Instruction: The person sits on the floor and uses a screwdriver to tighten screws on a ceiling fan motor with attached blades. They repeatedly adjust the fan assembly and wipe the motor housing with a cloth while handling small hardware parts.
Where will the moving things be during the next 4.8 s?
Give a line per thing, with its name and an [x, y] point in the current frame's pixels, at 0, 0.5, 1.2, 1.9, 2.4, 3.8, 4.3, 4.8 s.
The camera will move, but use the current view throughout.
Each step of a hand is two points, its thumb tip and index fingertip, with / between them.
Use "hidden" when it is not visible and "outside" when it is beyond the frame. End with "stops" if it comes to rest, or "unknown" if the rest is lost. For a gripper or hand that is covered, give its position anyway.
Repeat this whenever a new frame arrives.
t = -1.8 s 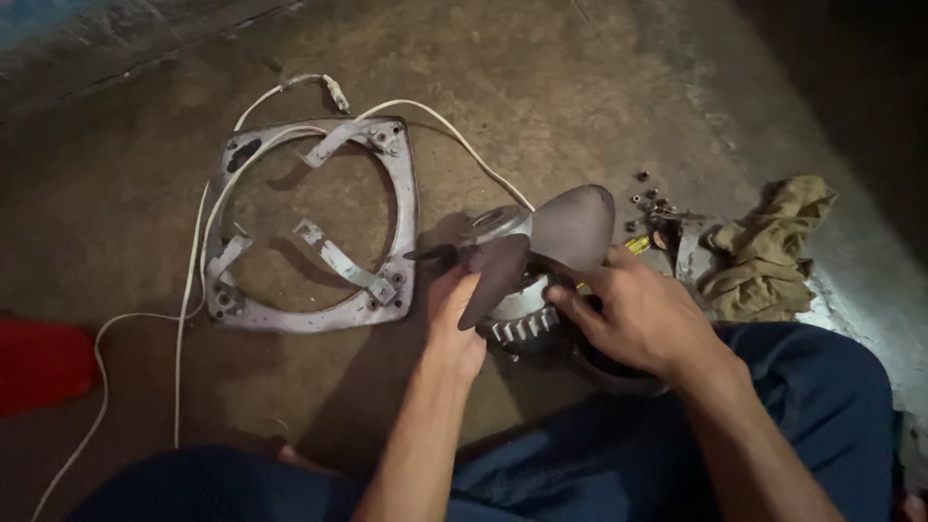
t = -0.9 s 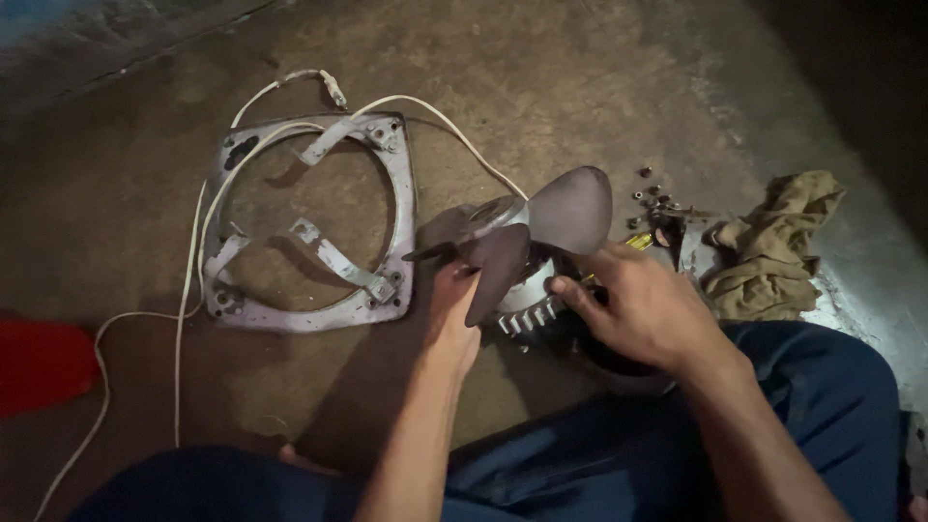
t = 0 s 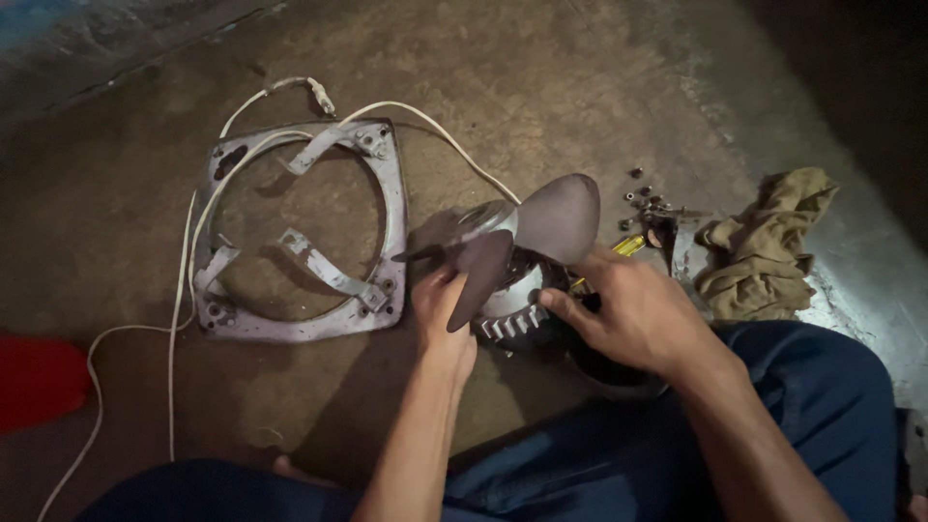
yellow-handled screwdriver: [621, 249] [618, 257] [603, 279] [576, 261] [587, 258] [575, 265] [593, 252] [563, 265]
right hand: [541, 296]/[557, 259] [651, 258]/[620, 237] [620, 296]/[612, 266] [576, 272]/[576, 256] [587, 267]/[591, 261] [574, 269]/[574, 246] [592, 270]/[584, 254] [556, 275]/[553, 249]

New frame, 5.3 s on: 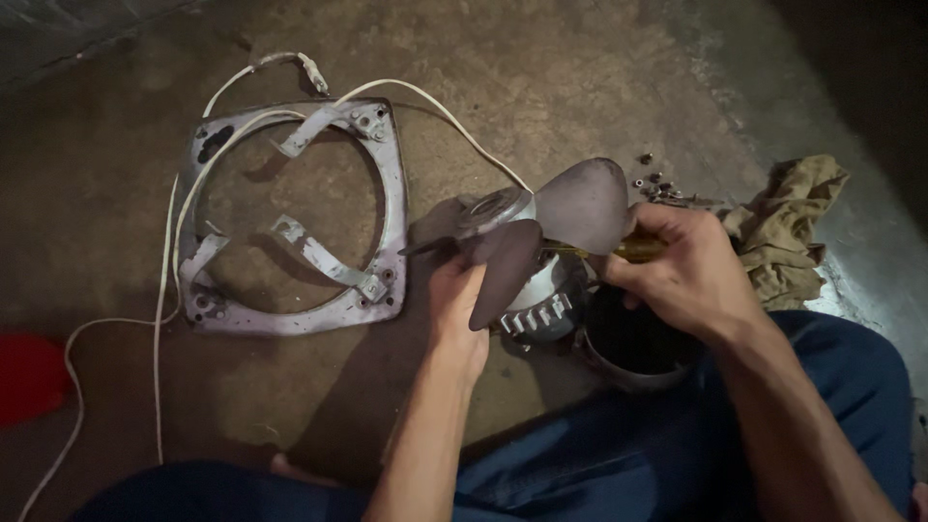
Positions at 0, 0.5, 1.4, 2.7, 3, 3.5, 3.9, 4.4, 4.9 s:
yellow-handled screwdriver: [615, 251] [618, 241] [614, 247] [618, 244] [626, 240] [621, 243] [622, 242] [621, 245] [632, 230]
left hand: [499, 257]/[503, 239] [489, 255]/[500, 237] [491, 259]/[500, 240] [495, 258]/[500, 238] [497, 267]/[494, 248] [490, 267]/[494, 263] stops
right hand: [600, 265]/[602, 251] [600, 262]/[592, 243] [594, 266]/[594, 251] [612, 261]/[602, 246] [609, 257]/[603, 248] [602, 258]/[599, 255] [610, 265]/[602, 251] [600, 256]/[598, 254] [615, 240]/[616, 230]

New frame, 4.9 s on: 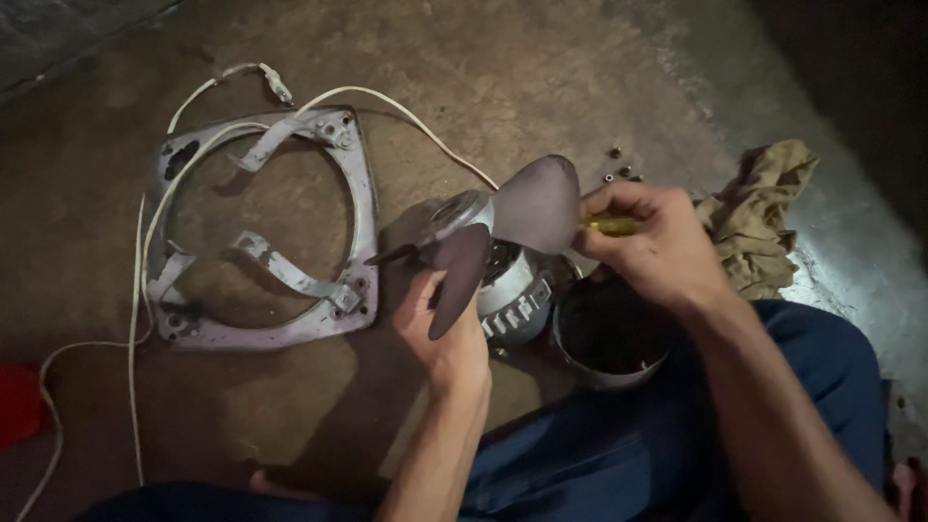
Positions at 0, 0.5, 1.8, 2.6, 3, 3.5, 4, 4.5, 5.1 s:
yellow-handled screwdriver: [592, 226] hidden [581, 207] [579, 236] [580, 235] [586, 240] [578, 252] [582, 253] [575, 258]
left hand: [468, 270]/[462, 266] [471, 257]/[463, 266] [448, 262]/[459, 250] [456, 260]/[466, 244] [454, 262]/[465, 245] [466, 258]/[465, 243] stops
right hand: [575, 237]/[576, 226] [542, 263]/[523, 256] [550, 228]/[543, 228] [550, 261]/[538, 254] [570, 254]/[556, 250] [574, 259]/[562, 252] [560, 267]/[547, 249] [571, 275]/[557, 253] [558, 273]/[551, 257]

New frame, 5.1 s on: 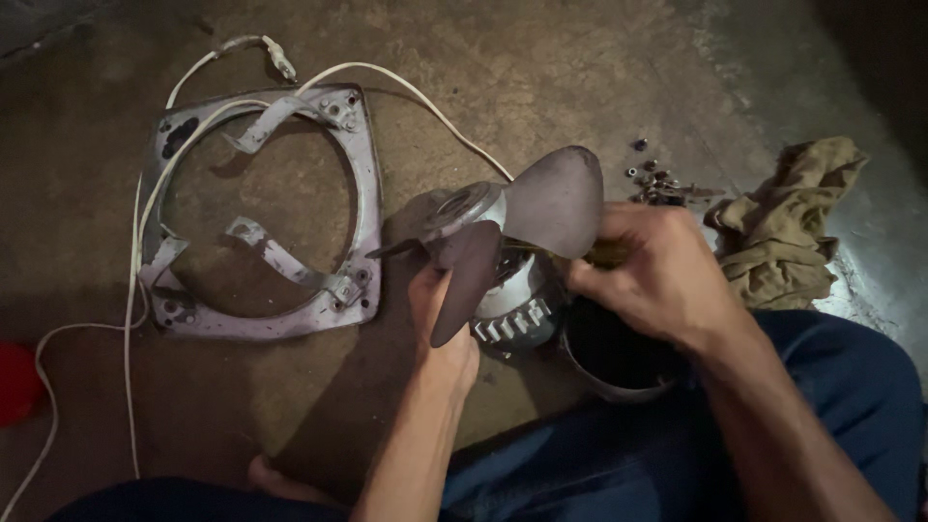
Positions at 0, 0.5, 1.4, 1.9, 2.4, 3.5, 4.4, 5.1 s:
yellow-handled screwdriver: [593, 252] [594, 247] [596, 245] [594, 247] [590, 250] [591, 249] [583, 254] [569, 258]
right hand: [574, 267]/[567, 250] [573, 266]/[577, 246] [576, 269]/[569, 237] [570, 270]/[565, 242] [574, 270]/[563, 251] [579, 275]/[573, 243] [575, 275]/[569, 248] [558, 277]/[552, 251]

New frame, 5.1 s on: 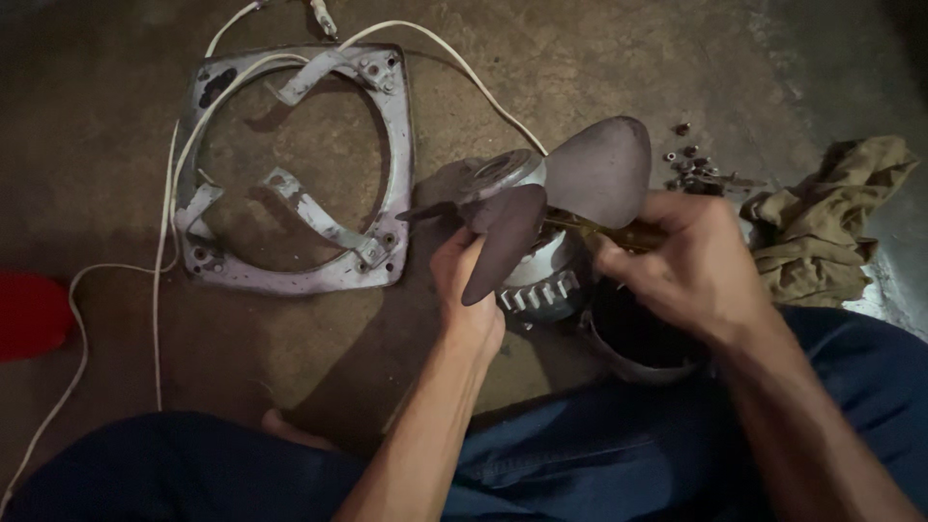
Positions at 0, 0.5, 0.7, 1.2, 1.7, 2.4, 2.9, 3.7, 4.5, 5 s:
yellow-handled screwdriver: [612, 233] [632, 228] [634, 229] [635, 232] [613, 237] [639, 228] [601, 189] [552, 138] [540, 137] [547, 142]
left hand: [496, 223]/[507, 208] [503, 227]/[511, 209] [500, 225]/[508, 207] [504, 225]/[515, 208] [496, 222]/[507, 207] [510, 225]/[504, 207] [508, 235]/[513, 234] [496, 221]/[502, 199] [494, 224]/[502, 204] [503, 237]/[518, 227]
right hand: [599, 251]/[594, 226] [625, 253]/[616, 217] [623, 254]/[610, 219] [617, 250]/[614, 225] [594, 253]/[591, 230] [618, 245]/[616, 209] [631, 220]/[608, 177] [535, 220]/[533, 200] [532, 198]/[514, 201] [535, 213]/[519, 210]

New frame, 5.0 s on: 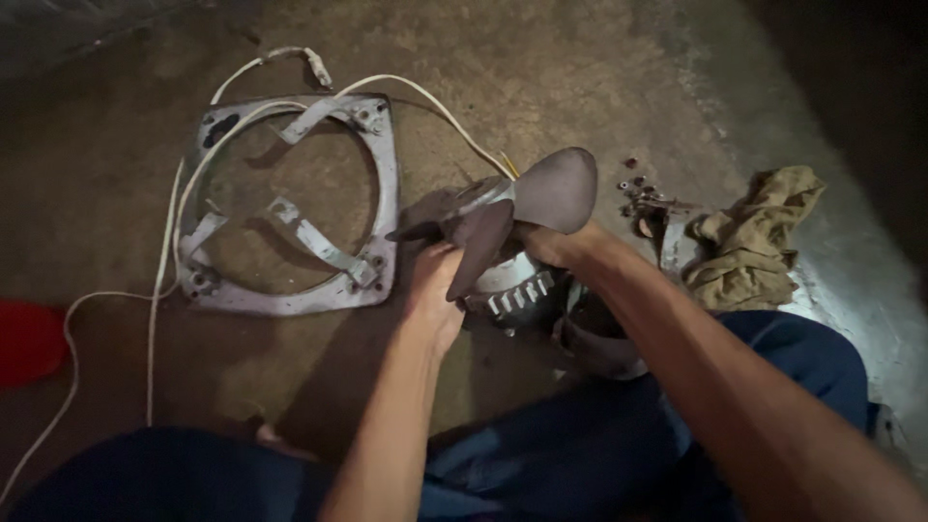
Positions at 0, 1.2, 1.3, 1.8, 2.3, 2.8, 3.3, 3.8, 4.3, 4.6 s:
yellow-handled screwdriver: [512, 168] [555, 147] [548, 151] [512, 174] [515, 172] [515, 171] [511, 183] [518, 178] stops
left hand: [477, 248]/[489, 240] [483, 235]/[491, 221] [483, 234]/[491, 219] [488, 233]/[498, 220] [468, 238]/[482, 219] [469, 250]/[475, 238] [480, 237]/[487, 226] [482, 241]/[489, 229] [473, 259]/[480, 245] [473, 260]/[485, 246]
right hand: [504, 229]/[490, 227] [574, 237]/[571, 204] [566, 234]/[572, 210] [519, 237]/[515, 231] [521, 240]/[519, 237] [520, 234]/[516, 231] [519, 244]/[515, 222] [525, 234]/[522, 218] [497, 258]/[505, 232] [493, 256]/[507, 234]

